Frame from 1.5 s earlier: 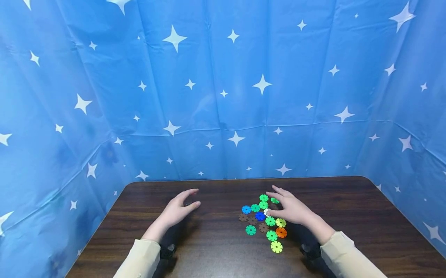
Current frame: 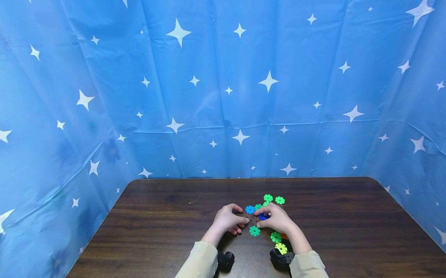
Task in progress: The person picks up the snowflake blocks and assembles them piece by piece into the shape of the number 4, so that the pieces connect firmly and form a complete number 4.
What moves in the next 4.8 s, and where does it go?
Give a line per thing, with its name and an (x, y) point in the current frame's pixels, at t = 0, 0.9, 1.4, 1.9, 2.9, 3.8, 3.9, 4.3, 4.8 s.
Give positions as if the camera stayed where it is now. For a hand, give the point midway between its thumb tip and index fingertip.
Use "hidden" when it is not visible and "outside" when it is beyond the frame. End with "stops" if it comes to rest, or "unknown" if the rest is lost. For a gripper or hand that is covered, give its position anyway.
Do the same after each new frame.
brown snowflake block: (247, 218) (247, 217) (245, 218) (241, 218) (238, 214) (227, 202) (228, 203) (231, 202) (234, 204)
brown snowflake block: (255, 221) (255, 221) (255, 221) (255, 221) (255, 220) (247, 199) (247, 200) (244, 200) (242, 202)
left hand: (240, 210) (240, 212) (237, 212) (234, 208) (233, 206) (223, 197) (224, 198) (226, 199) (228, 200)
right hand: (248, 213) (248, 215) (247, 214) (247, 215) (248, 214) (242, 193) (242, 193) stops

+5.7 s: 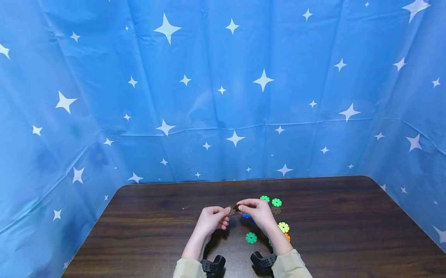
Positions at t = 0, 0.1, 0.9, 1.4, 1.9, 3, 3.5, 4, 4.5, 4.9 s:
dark green snowflake block: (251, 238) (251, 238) (251, 238) (251, 238) (251, 238) (251, 238) (253, 237) (251, 206) (239, 202) (237, 202)
right hand: (233, 200) (232, 200) (234, 200) (231, 202) (232, 200) (243, 231) (245, 228) (243, 199) (234, 193) (232, 194)

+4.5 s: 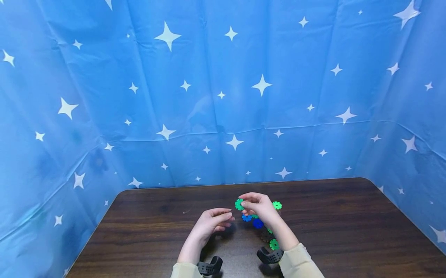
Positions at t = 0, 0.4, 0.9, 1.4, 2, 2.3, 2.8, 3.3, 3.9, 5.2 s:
dark green snowflake block: (240, 205) (237, 205) (236, 207) (234, 208) (234, 208) (233, 209) stops
yellow snowflake block: (280, 257) (280, 257) (280, 257) (280, 257) (280, 257) (280, 257) (280, 257) (280, 257) (279, 256) (266, 224)
right hand: (234, 196) (232, 197) (230, 198) (230, 200) (229, 201) (228, 203) (241, 206) (264, 237) (267, 246) (258, 217)

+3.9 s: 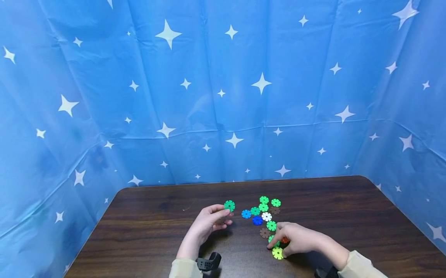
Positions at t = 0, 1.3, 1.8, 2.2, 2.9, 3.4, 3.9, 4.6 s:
yellow snowflake block: (278, 253) (266, 221) (243, 202) (241, 200) (237, 203) (237, 202) (235, 204) (234, 205)
right hand: (267, 243) (257, 214) (237, 195) (236, 193) (232, 195) (232, 195) (231, 197) (230, 198)

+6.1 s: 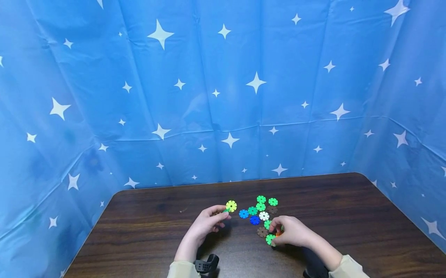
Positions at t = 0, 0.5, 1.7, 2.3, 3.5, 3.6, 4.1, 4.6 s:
light green snowflake block: (271, 240) (271, 240) (266, 221) (248, 199) (239, 202) stops
right hand: (262, 230) (262, 232) (257, 212) (242, 192) (234, 194) stops

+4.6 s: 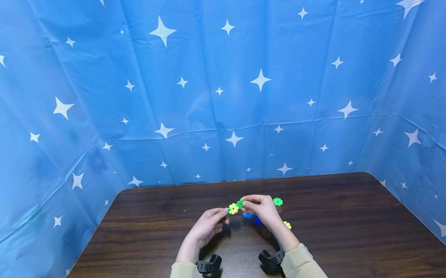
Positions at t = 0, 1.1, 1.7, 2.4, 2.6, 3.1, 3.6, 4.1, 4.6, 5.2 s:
dark green snowflake block: hidden hidden hidden (228, 214) (228, 215) (224, 222) (223, 224) (223, 225) (221, 223) (221, 222)
yellow snowflake block: (233, 208) (233, 209) (232, 210) (233, 210) (235, 211) (231, 217) (230, 219) (230, 220) (228, 218) (228, 217)
light green snowflake block: (240, 204) (239, 204) (239, 206) (239, 205) (241, 206) (236, 211) (235, 213) (235, 214) (233, 211) (233, 210)
right hand: (236, 196) (236, 197) (236, 198) (235, 197) (236, 197) (232, 202) (230, 204) (239, 202) (262, 208) (275, 225)

